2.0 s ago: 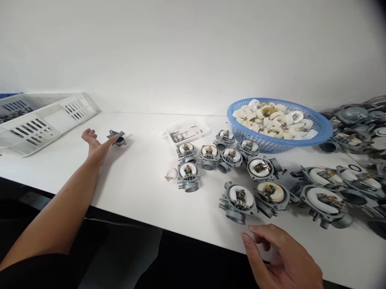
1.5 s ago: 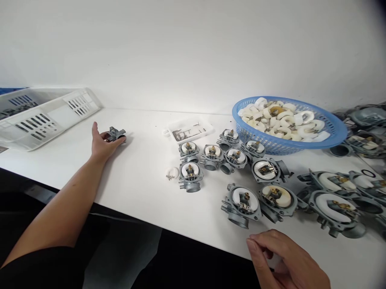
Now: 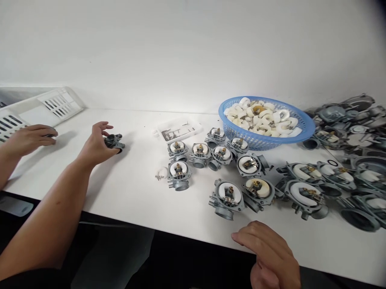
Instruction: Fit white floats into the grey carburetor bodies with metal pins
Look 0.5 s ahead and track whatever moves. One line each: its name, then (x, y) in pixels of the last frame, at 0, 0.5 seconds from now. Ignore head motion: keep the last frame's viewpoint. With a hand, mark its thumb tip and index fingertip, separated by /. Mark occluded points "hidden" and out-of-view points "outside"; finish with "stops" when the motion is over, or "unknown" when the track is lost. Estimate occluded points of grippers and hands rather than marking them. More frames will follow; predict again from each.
grey carburetor body: (113, 142) (121, 139)
left hand: (120, 148)/(110, 124) (128, 146)/(122, 127)
right hand: (267, 269)/(234, 241) (264, 259)/(235, 238)

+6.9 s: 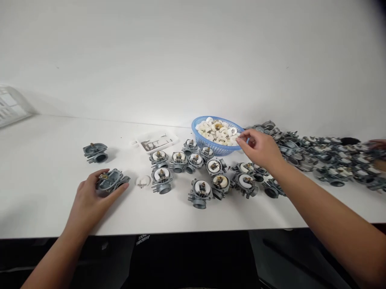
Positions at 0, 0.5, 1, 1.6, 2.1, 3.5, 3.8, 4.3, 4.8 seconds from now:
grey carburetor body: (112, 181) (117, 181) (114, 181) (116, 180) (98, 179) outside outside (190, 275) (158, 220)
white plastic float: hidden hidden (236, 133) (229, 127) (267, 210) outside outside (206, 272) (162, 212)
left hand: (125, 182)/(110, 172) (127, 184)/(113, 170) (125, 183)/(108, 178) (125, 183)/(109, 182) (111, 186)/(98, 185) outside (212, 284)/(158, 277) (209, 267)/(166, 217) (174, 224)/(156, 197)
right hand: (237, 140)/(238, 140) (230, 142)/(233, 137) (238, 139)/(235, 132) (228, 133)/(227, 122) (262, 219)/(257, 203) unknown

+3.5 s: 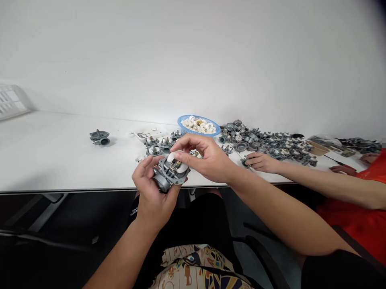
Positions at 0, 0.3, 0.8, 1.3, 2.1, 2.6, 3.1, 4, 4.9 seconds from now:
grey carburetor body: (170, 173) (173, 170) (171, 169) (154, 167) (137, 165) (132, 165) (131, 163) stops
white plastic float: (176, 162) (179, 159) (178, 160) (157, 163) (139, 161) (133, 161) (131, 159) stops
left hand: (181, 179)/(154, 156) (182, 175)/(158, 155) (182, 174)/(160, 150) (164, 170)/(152, 156) (145, 167)/(136, 157) (140, 168)/(129, 158) (133, 164)/(128, 153) (134, 161)/(133, 154) (133, 162)/(133, 153)
right hand: (174, 154)/(172, 153) (184, 152)/(175, 148) (183, 168)/(177, 147) (154, 170)/(159, 157) (138, 169)/(139, 147) (138, 168)/(136, 151) (141, 164)/(136, 155) (140, 166)/(137, 155) (140, 129)/(140, 124)

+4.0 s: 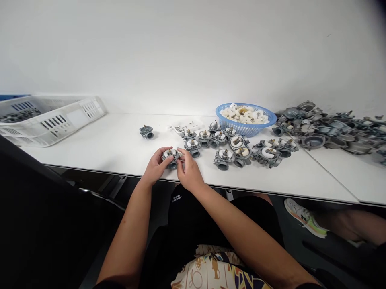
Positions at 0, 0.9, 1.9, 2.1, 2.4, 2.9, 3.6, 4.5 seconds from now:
thin metal pin: hidden hidden hidden hidden hidden hidden (186, 119) (208, 169)
right hand: (179, 161)/(176, 149) (179, 124)/(178, 118) (187, 129)/(185, 129) (188, 129)/(185, 129) (188, 130)/(186, 131) (185, 130)/(183, 132) (187, 115)/(191, 118) (215, 171)/(226, 176)

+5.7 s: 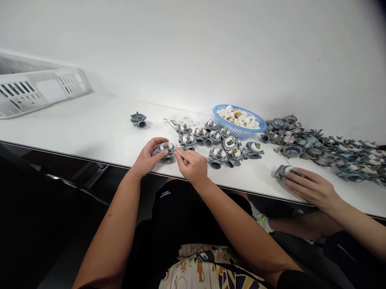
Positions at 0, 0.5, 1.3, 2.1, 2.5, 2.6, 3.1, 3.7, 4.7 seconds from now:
right hand: (176, 152)/(174, 147) (177, 150)/(175, 150) (177, 150)/(176, 151) (174, 152)/(174, 153) (174, 152)/(174, 153) (174, 152)/(173, 153) (172, 153)/(170, 151) (171, 155)/(169, 150) (172, 154)/(172, 155)

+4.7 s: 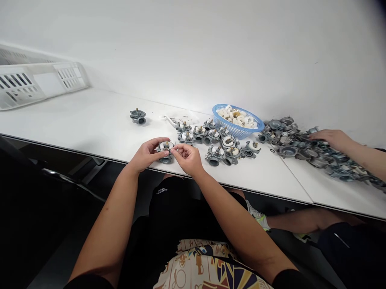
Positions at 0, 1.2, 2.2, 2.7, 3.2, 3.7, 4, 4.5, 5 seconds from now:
white plastic float: (165, 146) (165, 145) (166, 146) (165, 147) (167, 149) (167, 149) (167, 150) (169, 153) hidden
left hand: (170, 152)/(170, 140) (169, 151)/(169, 141) (168, 153)/(169, 139) (167, 155)/(168, 139) (167, 156)/(170, 142) (166, 157)/(169, 142) (166, 157)/(170, 142) (166, 157)/(170, 143) (162, 149)/(168, 142)
right hand: (171, 151)/(171, 151) (172, 152)/(169, 150) (162, 162)/(170, 139) (160, 165)/(171, 141) (160, 165)/(169, 141) (159, 167)/(168, 144) (160, 167)/(168, 144) (161, 170)/(169, 146) unknown

